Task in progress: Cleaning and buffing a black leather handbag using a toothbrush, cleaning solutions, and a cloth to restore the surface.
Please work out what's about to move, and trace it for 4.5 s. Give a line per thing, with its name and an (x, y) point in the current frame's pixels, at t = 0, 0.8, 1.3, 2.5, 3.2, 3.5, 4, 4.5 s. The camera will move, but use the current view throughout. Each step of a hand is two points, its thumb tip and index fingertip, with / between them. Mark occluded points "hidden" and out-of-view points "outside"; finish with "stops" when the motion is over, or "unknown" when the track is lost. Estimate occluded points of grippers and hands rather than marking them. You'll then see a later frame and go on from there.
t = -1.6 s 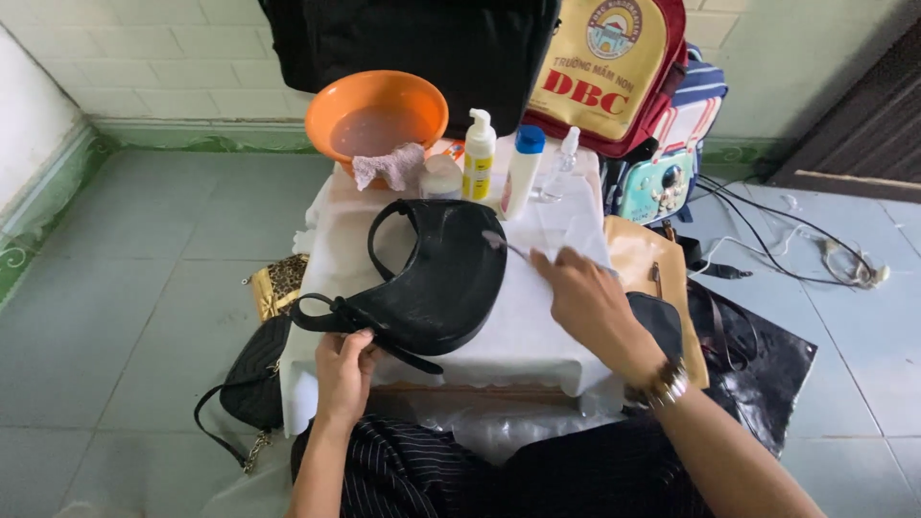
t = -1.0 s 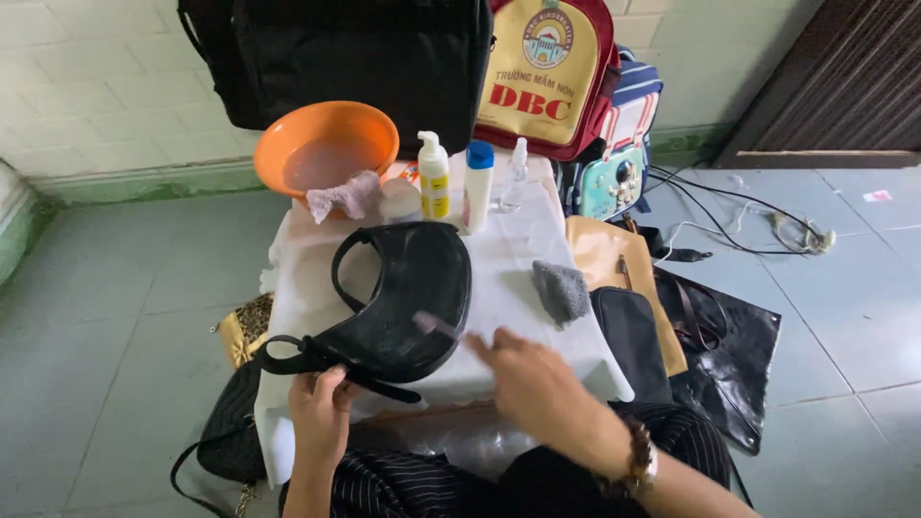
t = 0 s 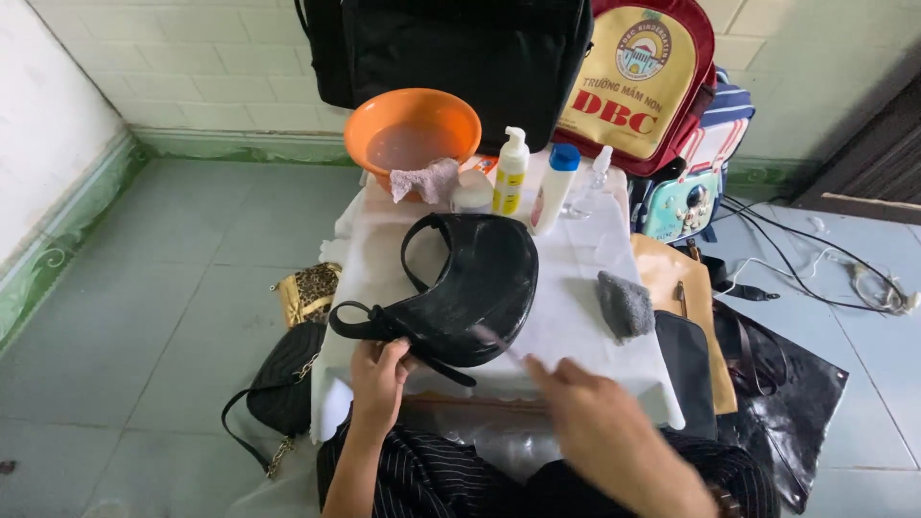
purple toothbrush: (518, 358) (459, 342) (435, 351) (575, 288) (572, 293) (510, 303) (479, 311) (505, 232)
left hand: (400, 343)/(402, 334) (406, 348)/(406, 336) (408, 350)/(409, 337) (406, 349)/(403, 339) (403, 349)/(404, 336) (415, 343)/(405, 329) (420, 345)/(407, 327) (412, 348)/(410, 336)
right hand: (563, 401)/(529, 359) (490, 395)/(464, 334) (461, 408)/(445, 348) (618, 309)/(578, 283) (604, 318)/(571, 296) (535, 322)/(523, 316) (501, 339)/(484, 322) (526, 242)/(516, 236)

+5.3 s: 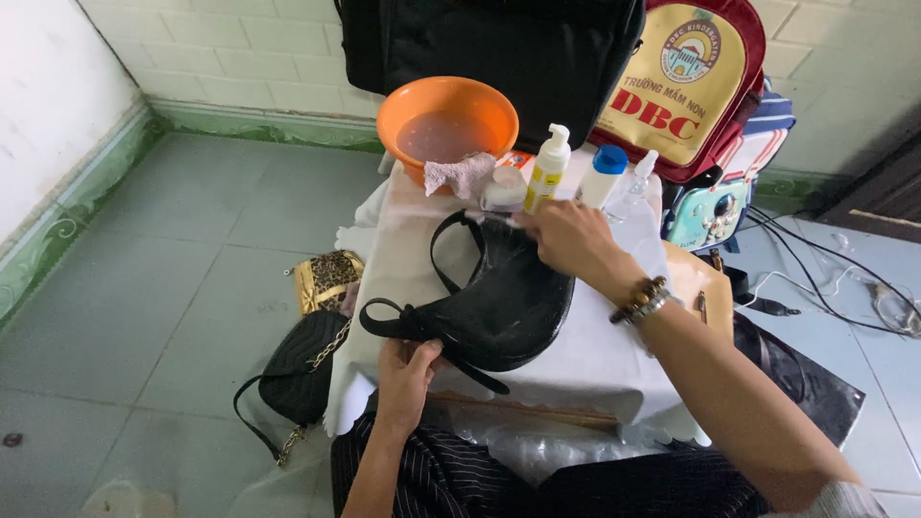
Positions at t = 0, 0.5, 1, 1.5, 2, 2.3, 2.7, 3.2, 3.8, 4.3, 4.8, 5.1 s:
purple toothbrush: (515, 217) (526, 219) (527, 246) (527, 230) (557, 243) (583, 254) (582, 313) (617, 331) (642, 329) (619, 306) (616, 319) (616, 319)
left hand: (434, 345)/(430, 342) (433, 343)/(432, 335) (430, 344)/(430, 330) (430, 346)/(428, 325) (428, 346)/(429, 331) (428, 347)/(426, 334) (425, 343)/(423, 330) (419, 325)/(426, 310) (404, 306)/(412, 313) (410, 311)/(421, 310) (408, 307)/(421, 309) (415, 290)/(370, 285)
right hand: (533, 225)/(523, 220) (555, 237)/(525, 222) (551, 269)/(537, 252) (537, 245)/(543, 246) (571, 265)/(572, 255) (593, 276)/(595, 266) (606, 335)/(595, 329) (642, 373)/(627, 329) (658, 362)/(635, 361) (620, 322)/(628, 309) (644, 319)/(662, 299) (640, 307)/(655, 317)

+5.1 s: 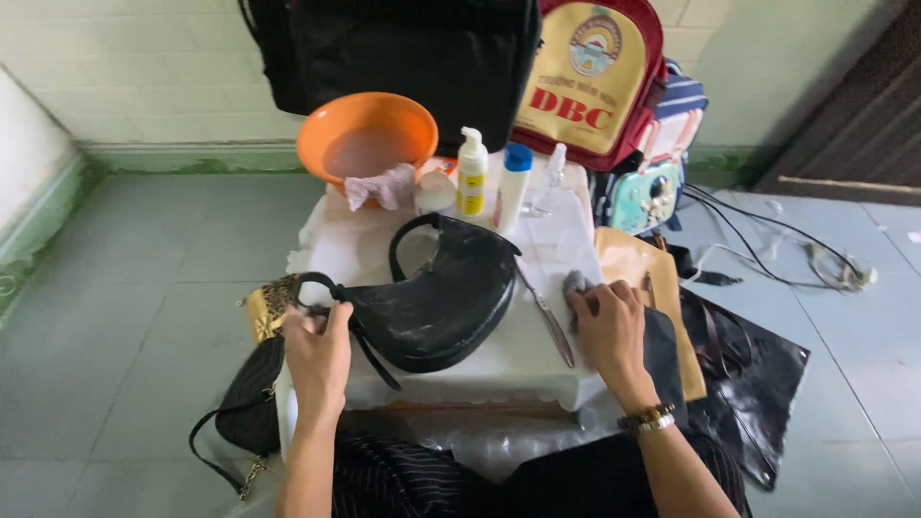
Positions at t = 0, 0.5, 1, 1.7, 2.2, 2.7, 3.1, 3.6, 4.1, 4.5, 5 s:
pink and grey cloth: (380, 187) (403, 177) (380, 148) (377, 159) (372, 164) (353, 157) (364, 167) (350, 126) (352, 147) (350, 131) (357, 129)
left hand: (342, 304)/(302, 305) (380, 187)/(403, 154) (370, 140)/(375, 134) (380, 155)/(384, 163) (387, 134)/(383, 154) (332, 140)/(347, 133) (336, 160)/(351, 165) (332, 110)/(333, 113) (341, 144)/(348, 136) (329, 133)/(333, 112) (360, 131)/(371, 140)
right hand: (568, 295)/(585, 304) (583, 294)/(587, 290) (593, 298)/(595, 296) (592, 307)/(596, 306) (524, 234)/(525, 224) (385, 151)/(376, 150) (378, 153)/(383, 153) (367, 113)/(362, 113) (356, 141)/(346, 125) (372, 147)/(370, 139) (361, 125)/(365, 127)

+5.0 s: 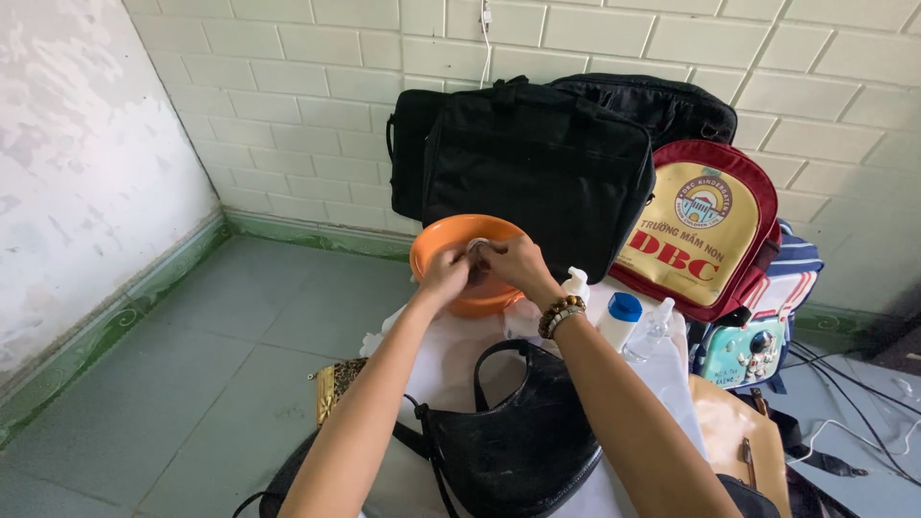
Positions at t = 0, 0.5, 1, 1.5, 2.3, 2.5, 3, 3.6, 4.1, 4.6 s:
pink and grey cloth: (476, 255) (482, 255) (474, 266) (484, 255) (487, 253) (474, 256) (477, 256) (472, 242) (445, 197) (464, 259)
left hand: (480, 259)/(487, 266) (494, 245)/(491, 263) (478, 284)/(493, 270) (482, 263)/(481, 254) (488, 245)/(473, 263) (477, 261)/(457, 276) (461, 244)/(461, 252) (460, 230)/(458, 230) (442, 215)/(437, 222) (467, 272)/(452, 278)
right hand: (481, 253)/(482, 252) (485, 276)/(476, 273) (484, 265)/(491, 263) (485, 257)/(496, 264) (473, 250)/(487, 242) (484, 245)/(494, 251) (479, 270)/(487, 262) (468, 263)/(469, 261) (494, 238)/(501, 225) (499, 254)/(492, 268)

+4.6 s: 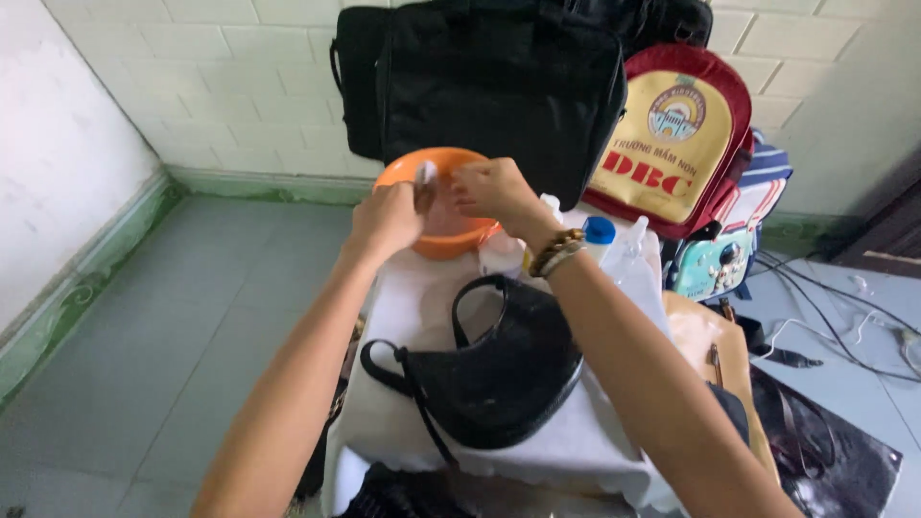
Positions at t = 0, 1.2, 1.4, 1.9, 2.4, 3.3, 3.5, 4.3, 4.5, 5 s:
pink and grey cloth: (424, 184) (543, 359) (548, 379) (630, 469) (611, 451) (608, 449) (608, 435) (590, 435) (597, 466) (594, 465)
left hand: (429, 198)/(415, 207) (531, 331)/(522, 352) (526, 340)/(528, 348) (610, 440)/(609, 440) (615, 448)/(593, 470) (528, 438)/(554, 484) (532, 468)/(567, 471) (600, 492)/(577, 429) (582, 477)/(604, 473) (602, 493)/(596, 456)
right hand: (461, 174)/(456, 191) (582, 373)/(573, 357) (589, 386)/(572, 371) (633, 470)/(629, 428) (640, 471)/(628, 416) (643, 429)/(658, 366) (645, 411)/(619, 389) (624, 452)/(596, 366) (627, 465)/(612, 367) (616, 454)/(605, 456)

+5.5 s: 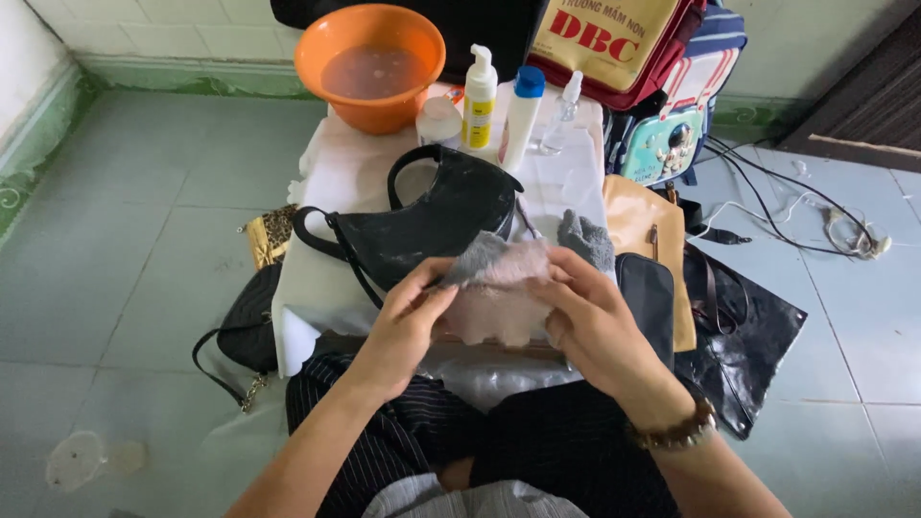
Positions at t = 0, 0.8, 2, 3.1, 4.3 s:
black leather handbag: (442, 226) (442, 226) (442, 226) (443, 248) (453, 233)
pink and grey cloth: (497, 285) (507, 316) (515, 252) (434, 143) hidden
left hand: (457, 285)/(474, 268) (502, 310)/(512, 283) (398, 202)/(408, 205) (403, 89)/(443, 144) (435, 126)/(443, 164)
right hand: (539, 288)/(523, 259) (520, 319)/(514, 343) (522, 229)/(515, 228) (466, 169)/(436, 137) (464, 302)/(419, 291)

